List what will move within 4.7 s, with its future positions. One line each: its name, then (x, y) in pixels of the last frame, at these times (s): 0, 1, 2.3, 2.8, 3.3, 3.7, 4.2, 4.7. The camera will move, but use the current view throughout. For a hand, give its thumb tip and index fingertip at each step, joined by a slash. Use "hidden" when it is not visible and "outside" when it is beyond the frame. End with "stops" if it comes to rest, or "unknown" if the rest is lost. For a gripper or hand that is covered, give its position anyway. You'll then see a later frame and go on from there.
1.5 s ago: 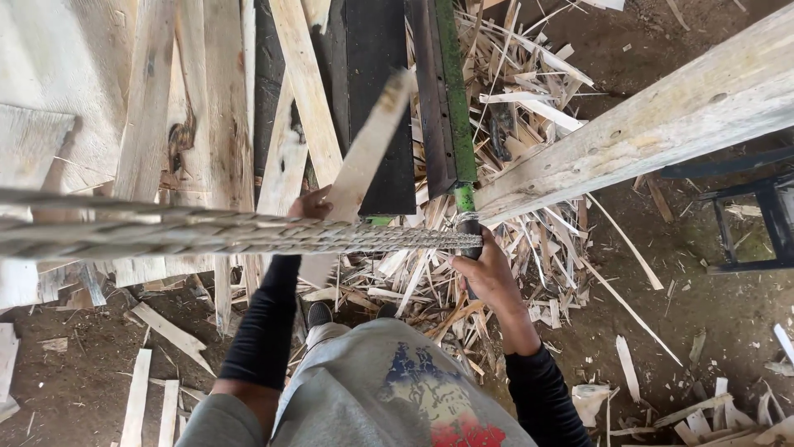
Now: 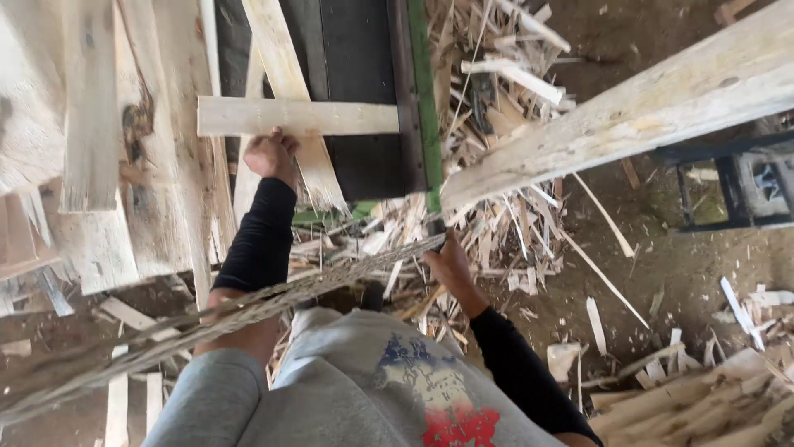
green guillotine cutter lever: (419, 112) (443, 99) (445, 100) (431, 104) (441, 91) (424, 109) (433, 109) (429, 92)
short wood veneer strip: (300, 118) (388, 158) (370, 123) (387, 94) (385, 93) (385, 97) (372, 94) (240, 149)
left hand: (275, 129)/(276, 134) (351, 203)/(366, 179) (373, 178)/(365, 175) (383, 143)/(374, 136) (380, 143)/(374, 145) (383, 155)/(376, 148) (376, 165)/(374, 158) (282, 226)/(275, 216)
right hand: (427, 249)/(441, 232) (447, 246)/(464, 223) (456, 248)/(471, 214) (437, 250)/(456, 218) (465, 246)/(475, 206) (429, 256)/(443, 232) (435, 256)/(449, 230) (437, 254)/(451, 229)

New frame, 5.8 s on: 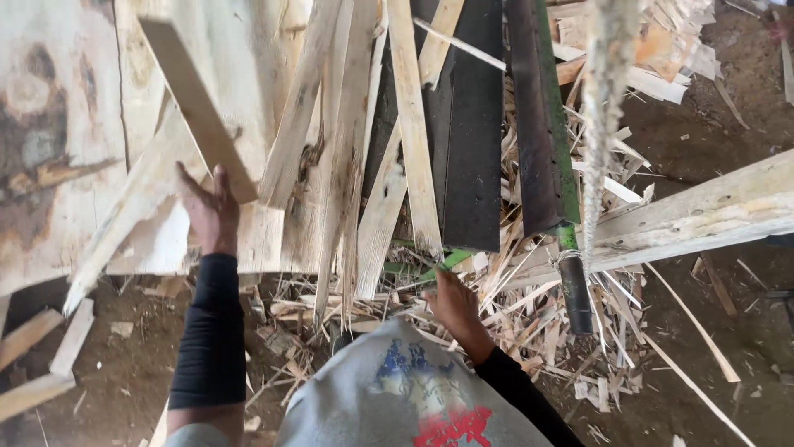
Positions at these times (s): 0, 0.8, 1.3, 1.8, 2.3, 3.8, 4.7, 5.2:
green guillotine cutter lever: (543, 143) (543, 143) (543, 143) (543, 143) (556, 144) (541, 154) (545, 149) (541, 161)
short wood veneer strip: (197, 109) (232, 147) stops
long pale wood veneer strip: (409, 106) (463, 117) (462, 150) (339, 127) (318, 150) (377, 120) (285, 196) (310, 172)
left hand: (216, 170)/(184, 162) (414, 213)/(408, 209) (464, 156)/(473, 163) (371, 143)/(359, 130) (343, 149)/(335, 145) (316, 171)/(331, 163) (332, 176)/(336, 172) (325, 177)/(318, 171)
right hand: (427, 300)/(432, 275) (487, 269)/(480, 262) (505, 362)/(498, 357) (553, 266)/(541, 264) (554, 278)/(564, 246) (534, 282)/(546, 270) (543, 291)/(558, 272) (549, 299)/(545, 299)

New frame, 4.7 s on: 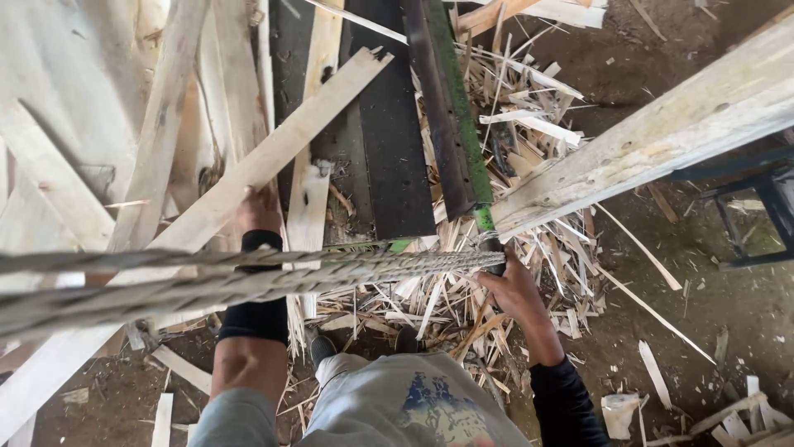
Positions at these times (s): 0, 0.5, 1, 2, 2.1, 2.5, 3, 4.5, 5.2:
green guillotine cutter lever: (452, 124) (450, 137) (465, 128) (440, 152) (443, 146) (462, 102) stops
long pale wood veneer strip: (198, 221) (204, 196) (208, 165) (221, 173) (209, 177) (168, 185) (162, 186) outside outside
long split wood veneer strip: (238, 87) (238, 87) (238, 87) (238, 87) (238, 87) (238, 87) (238, 87) (306, 101) (341, 105)
left hand: (246, 188)/(250, 182) (219, 200)/(211, 195) (208, 163)/(208, 163) (236, 179)/(236, 178) (228, 185)/(230, 180) (237, 216)/(229, 204) (133, 205)/(117, 187) (302, 204)/(301, 187) (365, 192)/(367, 192)
right hand: (478, 274)/(493, 249) (489, 277)/(484, 279) (497, 266)/(507, 234) (457, 287)/(469, 268) (459, 285)/(475, 269) (527, 257)/(501, 245) (315, 314)/(316, 299) (337, 262)/(336, 238) (409, 256)/(407, 235)

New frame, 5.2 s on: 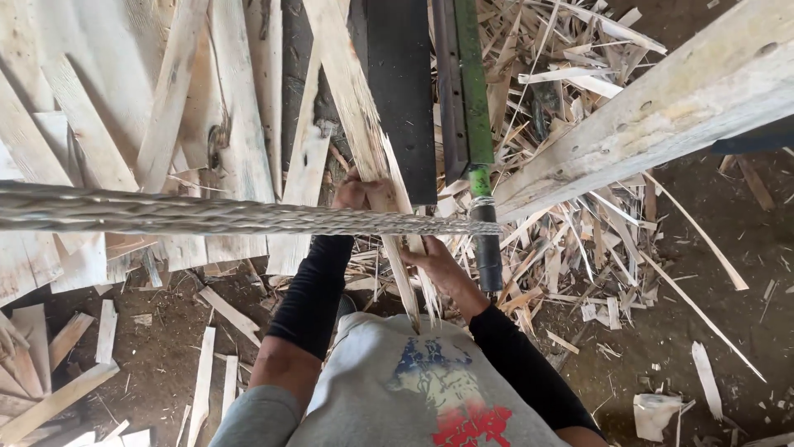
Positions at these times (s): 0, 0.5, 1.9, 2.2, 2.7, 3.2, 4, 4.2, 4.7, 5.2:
green guillotine cutter lever: (465, 93) (465, 93) (444, 87) (439, 122) (430, 97) (391, 80) (394, 70) (425, 63) (429, 66) (422, 72)
long split wood veneer strip: (350, 93) (286, 112) (281, 155) (271, 154) (257, 129) (243, 166) outside stops
narrow wood veneer strip: (171, 87) (171, 87) (171, 87) (171, 87) (171, 87) (171, 87) (171, 87) (171, 87) (184, 20) (192, 50)
left hand: (373, 183)/(376, 183) (287, 114)/(292, 103) (367, 160)/(360, 158) (368, 157)/(365, 156) (354, 186)/(356, 184) (309, 231)/(305, 220) (188, 153)/(155, 139) (218, 174)/(178, 153) (180, 192)/(176, 179) (253, 192)/(262, 191)
right hand: (405, 254)/(410, 231) (476, 244)/(469, 236) (491, 246)/(497, 228) (459, 269)/(477, 248) (467, 261)/(477, 252) (460, 258)/(468, 250) (466, 256)/(475, 252) (486, 264)/(493, 253) (487, 265)/(494, 251) (483, 274)/(494, 255)

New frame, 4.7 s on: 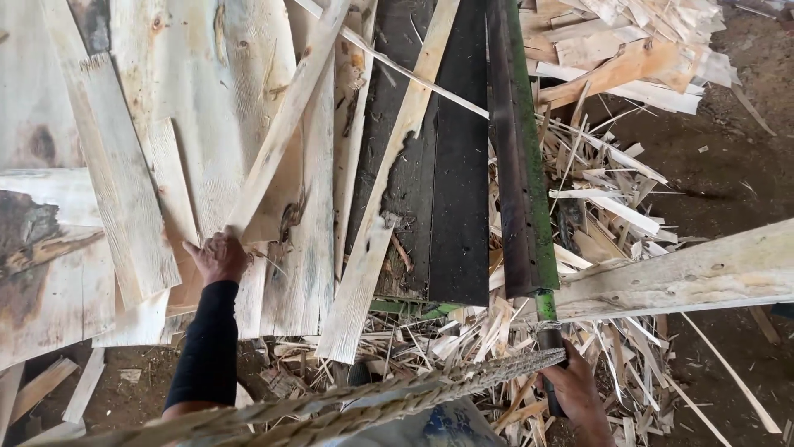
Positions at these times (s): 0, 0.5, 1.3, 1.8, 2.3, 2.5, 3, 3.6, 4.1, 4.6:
green guillotine cutter lever: (522, 180) (522, 190) (528, 200) (522, 208) (527, 206) (532, 205) (540, 195) (571, 219) stops
narrow wood veneer strip: (293, 106) (315, 139) (314, 168) (254, 175) (163, 186) (163, 186) (163, 186) (163, 186) (163, 186) hidden
notched wood veneer strip with knot: (397, 143) (397, 143) (397, 143) (397, 143) (395, 175) (420, 173) (445, 182) (367, 180) (342, 197) (328, 266)
left hand: (232, 245)/(229, 231) (311, 257)/(317, 256) (302, 278)/(319, 285) (205, 265)/(163, 258) (366, 327)/(344, 297) (365, 330)/(357, 308) (400, 373)/(406, 366) (327, 193)/(353, 197) (308, 196)/(308, 187) (184, 237)/(180, 231)
right hand: (538, 359)/(541, 343) (536, 369)/(544, 348) (539, 358)/(546, 343) (542, 356)/(545, 345) (537, 364)/(542, 348) (539, 359)/(539, 344) (440, 328)/(431, 305) (462, 402)/(452, 379) (497, 376)/(505, 376) (548, 346)/(546, 337)

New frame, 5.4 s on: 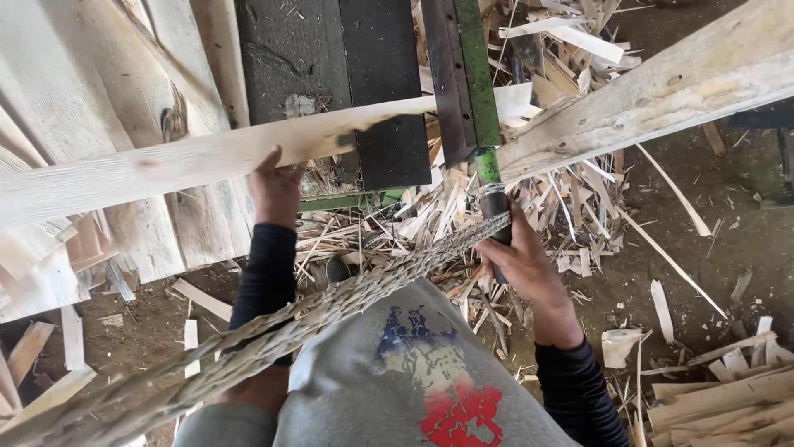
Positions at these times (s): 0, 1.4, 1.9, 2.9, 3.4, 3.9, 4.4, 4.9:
green guillotine cutter lever: (463, 77) (468, 55) (445, 91) (442, 67) stops
notched wood veneer strip with knot: (236, 151) (255, 129) (245, 120) (184, 159) stops
bunch of wood veneer offcuts: hidden hidden hidden (503, 116) (519, 141) (504, 67) outside (283, 61)
left hand: (270, 149)/(268, 145) (334, 126)/(332, 123) (333, 118)/(329, 117) (393, 132)/(369, 113) (390, 135)/(369, 116) (392, 126)/(371, 109) (391, 126)/(371, 110) (244, 179)/(242, 165)
right hand: (478, 240)/(484, 201) (491, 227)/(497, 207) (452, 242)/(464, 224) (451, 147)/(468, 123) (456, 120)/(462, 108) (481, 58)/(478, 59) outside (458, 81)/(459, 46)

